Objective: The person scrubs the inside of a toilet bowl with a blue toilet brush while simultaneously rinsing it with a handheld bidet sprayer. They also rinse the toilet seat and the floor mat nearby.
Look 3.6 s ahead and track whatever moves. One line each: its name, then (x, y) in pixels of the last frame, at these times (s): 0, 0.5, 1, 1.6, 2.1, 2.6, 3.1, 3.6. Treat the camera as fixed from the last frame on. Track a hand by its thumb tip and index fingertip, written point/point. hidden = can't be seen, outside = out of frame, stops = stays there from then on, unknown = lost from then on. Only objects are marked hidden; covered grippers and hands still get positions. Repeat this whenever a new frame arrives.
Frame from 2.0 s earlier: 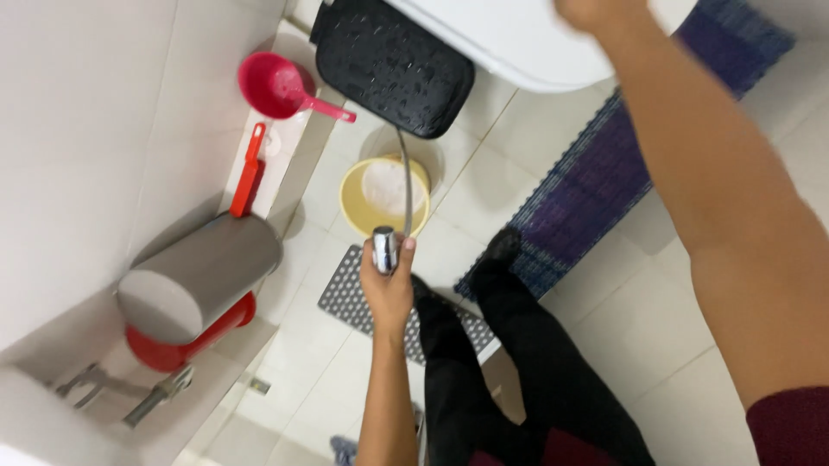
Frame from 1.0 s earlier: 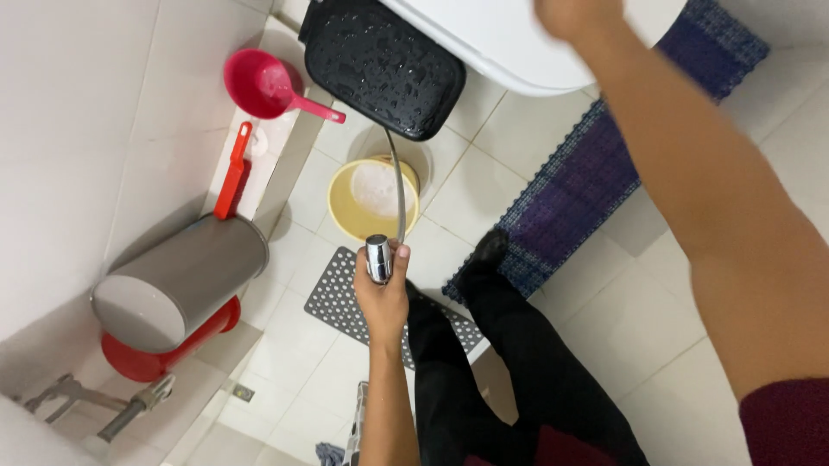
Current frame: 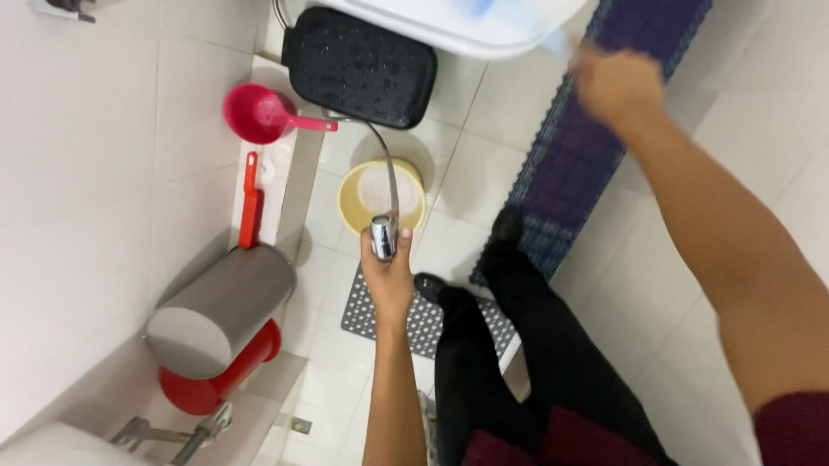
chrome handheld bidet sprayer: (383, 238) (381, 206) (513, 44) (482, 45) (476, 85) (417, 34) (438, 84) (410, 52)
blue toilet brush: (538, 28) (518, 52) (635, 41) (570, 50) (604, 7) outside outside outside
left hand: (405, 231)/(394, 222) (415, 185)/(406, 194) (522, 49)/(511, 59) (492, 49)/(480, 57) (484, 91)/(471, 93) (428, 41)/(421, 49) (444, 89)/(435, 92) (422, 56)/(416, 68)
right hand: (584, 61)/(584, 44) (591, 98)/(590, 69) (664, 111)/(667, 91) (628, 112)/(627, 83) (627, 88)/(638, 57) (618, 83)/(631, 50) (599, 76)/(610, 42) (601, 62)/(606, 28)

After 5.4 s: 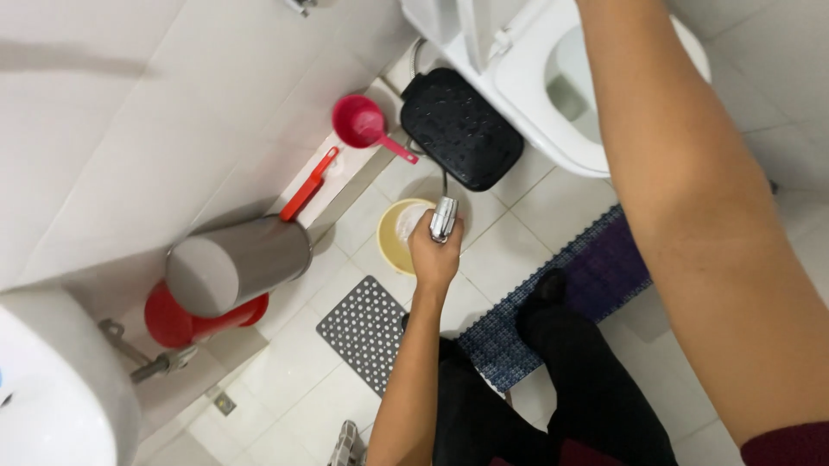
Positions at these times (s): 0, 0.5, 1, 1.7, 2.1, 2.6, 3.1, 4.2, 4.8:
chrome handheld bidet sprayer: (443, 219) (468, 102) (460, 43) (454, 122) (469, 155) (448, 249) (463, 239) (456, 248) (410, 166)
blue toilet brush: hidden (664, 81) (581, 82) (541, 79) (598, 84) (642, 89) (691, 96) (693, 200) (535, 271)
left hand: (461, 216)/(453, 218) (491, 97)/(472, 112) (486, 35)/(471, 55) (465, 130)/(449, 133) (482, 160)/(462, 163) (454, 257)/(440, 248) (473, 243)/(460, 241) (475, 245)/(461, 253) (439, 165)/(422, 173)

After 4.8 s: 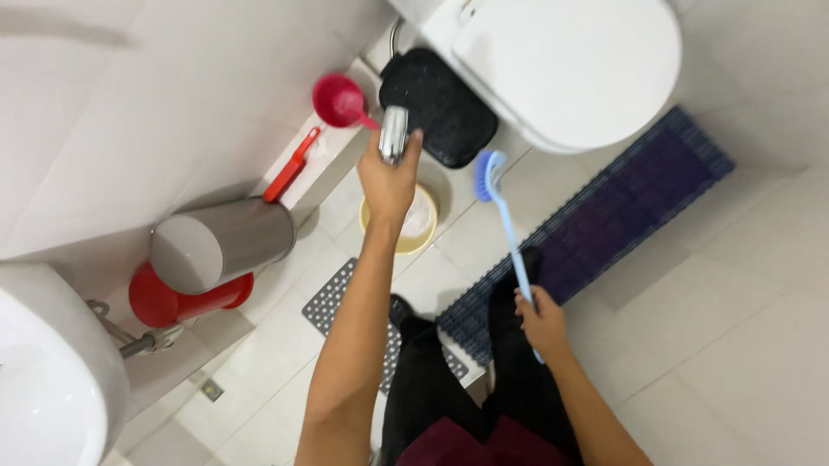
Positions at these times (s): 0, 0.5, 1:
chrome handheld bidet sprayer: (392, 135) (432, 253) (525, 226)
blue toilet brush: (510, 239) (637, 225) (497, 161)
left hand: (419, 133)/(403, 141) (450, 247)/(434, 247) (554, 230)/(514, 220)
right hand: (522, 297)/(518, 291) (661, 284)/(660, 258) (517, 248)/(516, 207)

